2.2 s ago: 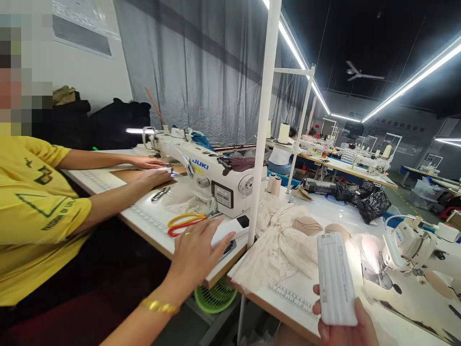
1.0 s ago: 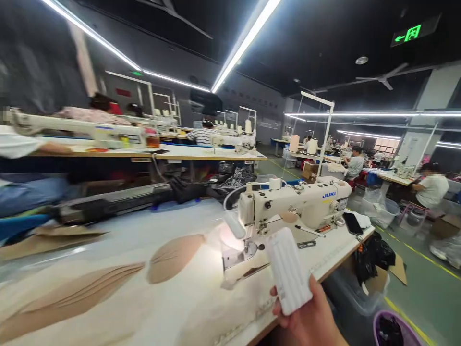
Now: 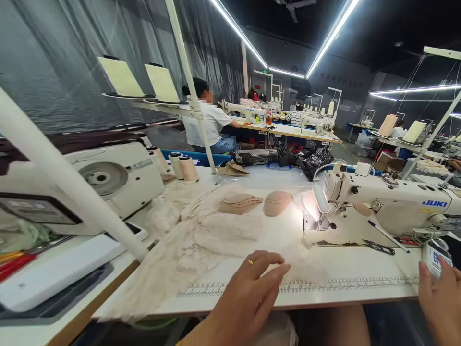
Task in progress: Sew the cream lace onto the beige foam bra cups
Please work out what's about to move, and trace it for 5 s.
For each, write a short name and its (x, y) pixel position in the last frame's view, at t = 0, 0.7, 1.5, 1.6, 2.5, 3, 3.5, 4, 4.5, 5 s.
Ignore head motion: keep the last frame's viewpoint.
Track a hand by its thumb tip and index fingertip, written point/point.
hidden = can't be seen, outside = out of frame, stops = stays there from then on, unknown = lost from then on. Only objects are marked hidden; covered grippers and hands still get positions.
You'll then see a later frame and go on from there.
bra cup with cream lace: (306, 266) (307, 266) (289, 245) (289, 245) (291, 258) (298, 229) (299, 220) (299, 219) (296, 216) (297, 214)
left hand: (274, 277)/(293, 267) (302, 262)/(305, 231) (288, 195)/(286, 190) (289, 194)/(287, 189) (301, 252)/(303, 239) (296, 241)/(299, 247) (303, 234)/(301, 242) (310, 235)/(306, 240) (312, 237)/(308, 239) (313, 231)/(306, 237)

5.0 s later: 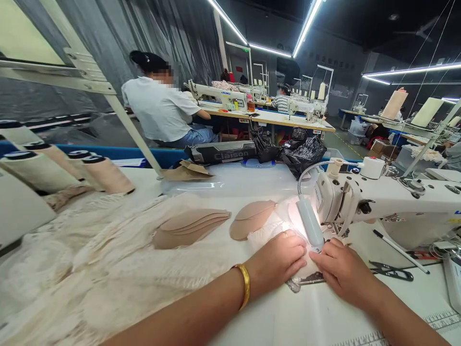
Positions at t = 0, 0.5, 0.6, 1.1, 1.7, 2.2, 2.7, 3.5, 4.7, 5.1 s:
bra cup with cream lace: (282, 234) (282, 228) (283, 228) (283, 226) (283, 226) (283, 223) (285, 221) (285, 220) (286, 327) outside
left hand: (305, 258)/(296, 268) (305, 256)/(296, 262) (305, 256)/(295, 261) (305, 254)/(300, 259) (305, 250)/(301, 258) (308, 248)/(303, 255) (306, 247)/(303, 253) (295, 247)/(304, 253) outside (292, 342)/(296, 315)
right hand: (325, 264)/(311, 262) (326, 261)/(310, 257) (326, 261)/(310, 257) (326, 261)/(310, 256) (325, 260)/(310, 257) (325, 258)/(309, 253) (325, 257)/(310, 251) (326, 258)/(313, 256) (312, 319)/(310, 287) outside

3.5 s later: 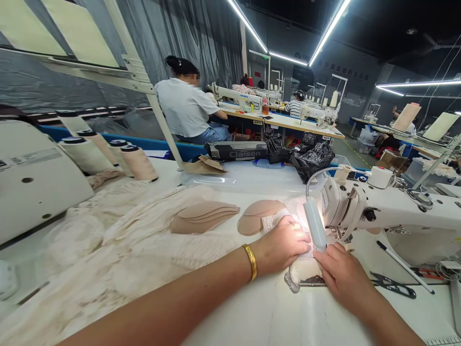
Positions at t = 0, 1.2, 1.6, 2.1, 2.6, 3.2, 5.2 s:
bra cup with cream lace: (290, 220) (284, 323) outside (293, 345) (291, 336) (300, 342) hidden
left hand: (297, 248)/(305, 255) outside (289, 337)/(294, 313) unknown
right hand: (326, 262)/(313, 259) (310, 318)/(310, 288) outside unknown

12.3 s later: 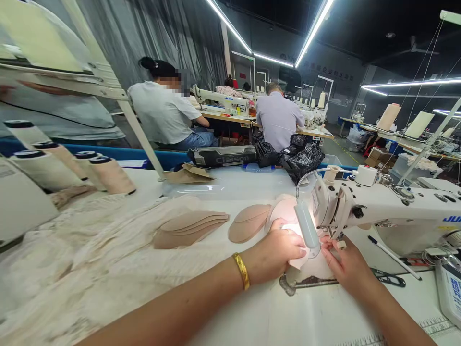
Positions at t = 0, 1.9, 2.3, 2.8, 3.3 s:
bra cup with cream lace: (297, 234) (288, 220) (288, 219) (280, 227) (283, 233)
right hand: (327, 249)/(322, 250) (319, 261)/(310, 257) (319, 261)/(311, 256) (320, 261)/(311, 257) (320, 261)/(314, 263)

